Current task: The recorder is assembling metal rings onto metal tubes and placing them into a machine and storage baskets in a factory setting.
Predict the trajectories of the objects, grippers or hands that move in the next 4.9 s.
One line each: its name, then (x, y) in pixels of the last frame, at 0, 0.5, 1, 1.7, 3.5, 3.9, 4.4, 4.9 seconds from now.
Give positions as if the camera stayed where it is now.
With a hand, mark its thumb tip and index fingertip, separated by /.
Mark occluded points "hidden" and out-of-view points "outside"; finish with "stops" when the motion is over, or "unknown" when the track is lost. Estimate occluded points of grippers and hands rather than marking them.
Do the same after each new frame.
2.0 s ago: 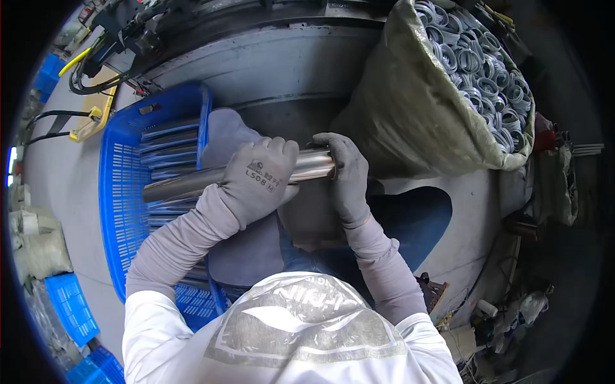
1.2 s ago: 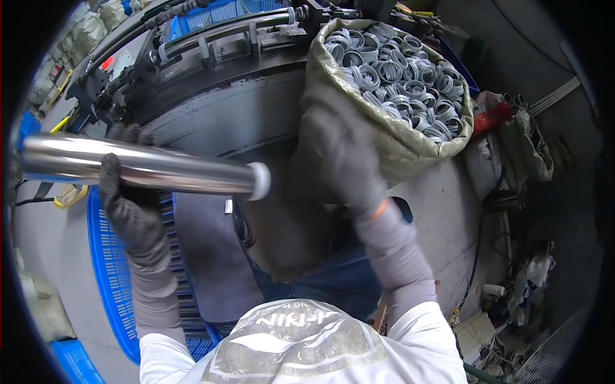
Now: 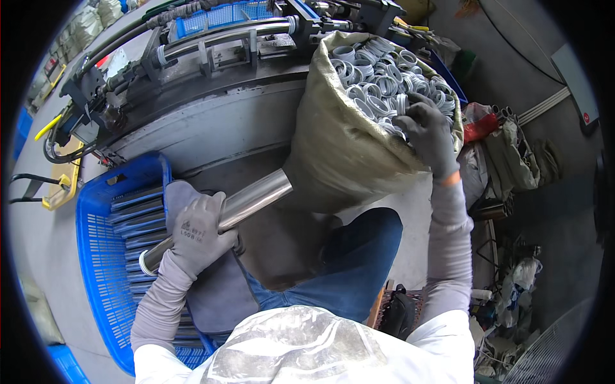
shiny metal tube: (217, 220) (219, 222) (224, 224) (215, 223) (225, 33) stops
shiny metal tube: hidden hidden hidden hidden hidden hidden (146, 231) (136, 213)
grey metal ring: (408, 113) (327, 174) (302, 193) (286, 186) (293, 25) stops
grey metal ring: hidden hidden hidden hidden (316, 185) (313, 189) (302, 193) (289, 195)
left hand: (229, 231)/(222, 198) (225, 236)/(221, 201) (238, 239)/(232, 200) (218, 241)/(208, 210) (151, 254)/(146, 244) (168, 251)/(166, 239) (167, 221)/(165, 218) (146, 226)/(136, 213)
right hand: (400, 120)/(404, 112) (342, 161)/(317, 152) (298, 176)/(284, 177) (387, 100)/(389, 87) (314, 177)/(304, 178) (316, 173)/(304, 174) (317, 171)/(296, 178) (295, 172)/(275, 184)

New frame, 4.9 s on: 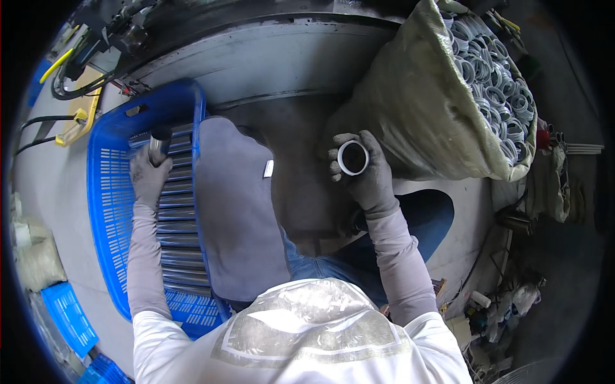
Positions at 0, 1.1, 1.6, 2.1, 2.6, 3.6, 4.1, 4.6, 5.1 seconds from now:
shiny metal tube: (157, 151) (283, 155) (317, 121) (287, 175) (297, 185) (277, 182) (273, 182) outside outside
grey metal ring: (353, 157) (436, 197) (323, 223) (187, 246) (188, 239) (176, 250) (171, 246) outside hidden
grey metal ring: hidden hidden hidden hidden (386, 151) (364, 146) (365, 151) outside outside
left hand: (168, 165)/(158, 150) (319, 224)/(315, 190) (256, 156)/(247, 110) (279, 188)/(281, 148) (286, 195)/(291, 155) (265, 195)/(263, 155) (267, 192)/(269, 150) outside outside
right hand: (366, 132)/(338, 140) (374, 153)/(365, 140) (477, 69)/(480, 61) (457, 138)/(471, 95) (404, 150)/(382, 126) (477, 78)/(489, 59) (441, 63)/(439, 46) (336, 179)/(327, 156) (331, 181)/(327, 160)

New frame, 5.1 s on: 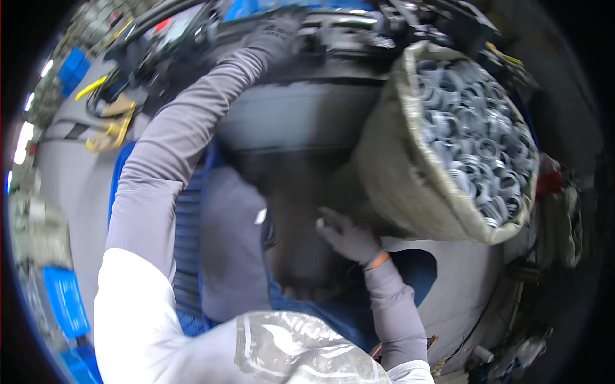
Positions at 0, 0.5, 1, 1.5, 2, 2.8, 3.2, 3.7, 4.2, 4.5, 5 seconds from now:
shiny metal tube: hidden hidden (192, 179) (188, 204) (248, 229) (198, 181) (257, 221) stops
grey metal ring: (395, 21) (381, 20) stops
grey metal ring: (322, 226) (352, 217) (341, 207) (334, 210) (335, 227) (335, 209) (173, 246) (172, 238) (172, 242) (173, 239) (173, 234)
grey metal ring: hidden hidden hidden hidden hidden hidden hidden hidden (403, 197) (355, 210) (348, 215)
left hand: (292, 38)/(301, 12) (190, 210)/(187, 196) (206, 173)/(208, 169) (207, 209)/(205, 175) (281, 239)/(282, 217) (186, 194)/(169, 156) (257, 231)/(258, 201) (261, 235)/(263, 202) (256, 236)/(259, 208) (261, 239)/(263, 211) (268, 240)/(264, 215)
right hand: (321, 233)/(321, 214) (353, 213)/(348, 203) (349, 194)/(341, 189) (347, 190)/(326, 189) (339, 212)/(328, 202) (405, 178)/(403, 154) (484, 95)/(493, 95) (490, 131)/(497, 125) (421, 194)/(399, 174) (367, 197)/(343, 187) (358, 200)/(342, 194)

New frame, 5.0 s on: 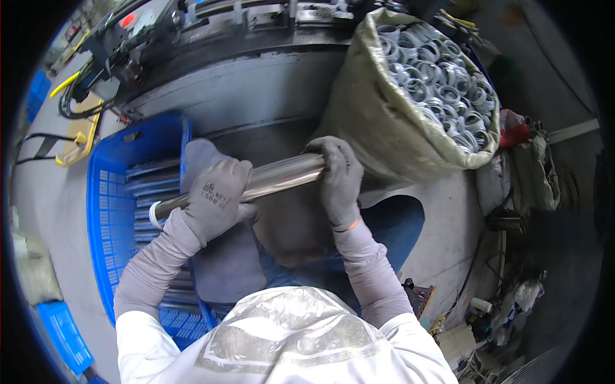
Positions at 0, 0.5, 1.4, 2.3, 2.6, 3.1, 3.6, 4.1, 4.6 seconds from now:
shiny metal tube: (240, 186) (233, 191) outside outside stops
shiny metal tube: hidden hidden hidden (152, 179) (166, 184) (160, 168) (220, 199) (221, 196) (198, 144)
grey metal ring: (156, 215) (147, 224) (168, 16) hidden hidden hidden hidden hidden (189, 16)
grey metal ring: (324, 165) (314, 166) outside outside stops
grey metal ring: hidden hidden (304, 156) (339, 156) (328, 166) (315, 169) (306, 174) (300, 178) (325, 161)
left hand: (251, 205)/(244, 178) (234, 206)/(234, 174) (264, 1)/outside (158, 171)/(155, 161) (173, 182)/(174, 178) (172, 176)/(162, 160) (259, 204)/(248, 181) (264, 203)/(256, 179) (163, 160)/(176, 127)
right hand: (332, 145)/(316, 144) (419, 79)/(433, 75) (315, 157)/(306, 156) (348, 144)/(335, 143) (335, 156)/(328, 152) (321, 153)/(310, 149) (311, 157)/(292, 155) (299, 160)/(289, 159) (349, 136)/(347, 118)

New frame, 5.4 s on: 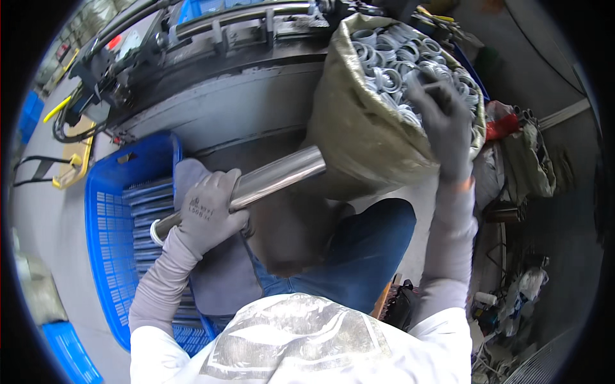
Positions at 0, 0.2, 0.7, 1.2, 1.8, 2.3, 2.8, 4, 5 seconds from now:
shiny metal tube: (238, 193) (244, 192) (245, 195) (235, 196) (230, 201) (229, 191) (247, 70) (242, 17) (242, 17)
grey metal ring: (158, 232) (161, 229) (160, 227) (152, 229) (149, 232) (148, 230) (149, 107) hidden hidden
grey metal ring: hidden (338, 159) (332, 171) (314, 168) (310, 174) (305, 160) (343, 59) hidden hidden
grey metal ring: hidden hidden hidden hidden hidden (407, 124) (305, 176) (322, 177) (311, 173)
left hand: (241, 210)/(238, 174) (243, 213)/(241, 175) (249, 218)/(244, 182) (232, 217)/(229, 179) (229, 217)/(227, 186) (226, 210)/(223, 176) (244, 87)/(246, 54) (230, 49)/(233, 33) (184, 198)/(181, 193)
right hand: (413, 97)/(417, 91) (335, 158)/(340, 131) (334, 155)/(320, 148) (346, 147)/(348, 129) (429, 112)/(430, 108) (414, 139)/(418, 96) (306, 175)/(297, 160) (320, 177)/(313, 161) (316, 160)/(306, 157)

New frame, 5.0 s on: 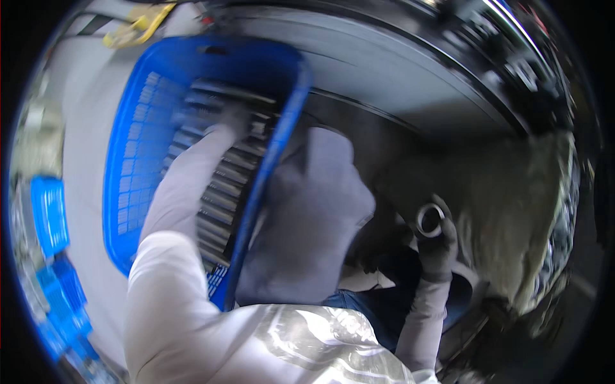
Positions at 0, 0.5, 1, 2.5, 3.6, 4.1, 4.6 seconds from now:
shiny metal tube: (229, 123) (298, 218) (335, 233) (379, 229) (375, 240) (357, 225) (348, 224)
grey metal ring: (430, 220) (428, 225) (422, 254) (247, 254) (244, 244) (223, 242) (217, 244)
grey metal ring: hidden hidden hidden (501, 258) (448, 250) (438, 232) (431, 228)
left hand: (248, 126)/(246, 117) (335, 230)/(355, 199) (375, 247)/(389, 228) (362, 245)/(392, 215) (361, 249)/(393, 216) (341, 242)/(369, 209) (335, 239)/(360, 208)
right hand: (447, 217)/(433, 196) (453, 217)/(428, 199) (441, 243)/(425, 222) (515, 272)/(515, 247) (467, 240)/(458, 225) (536, 270)/(538, 267) (546, 288)/(555, 275)

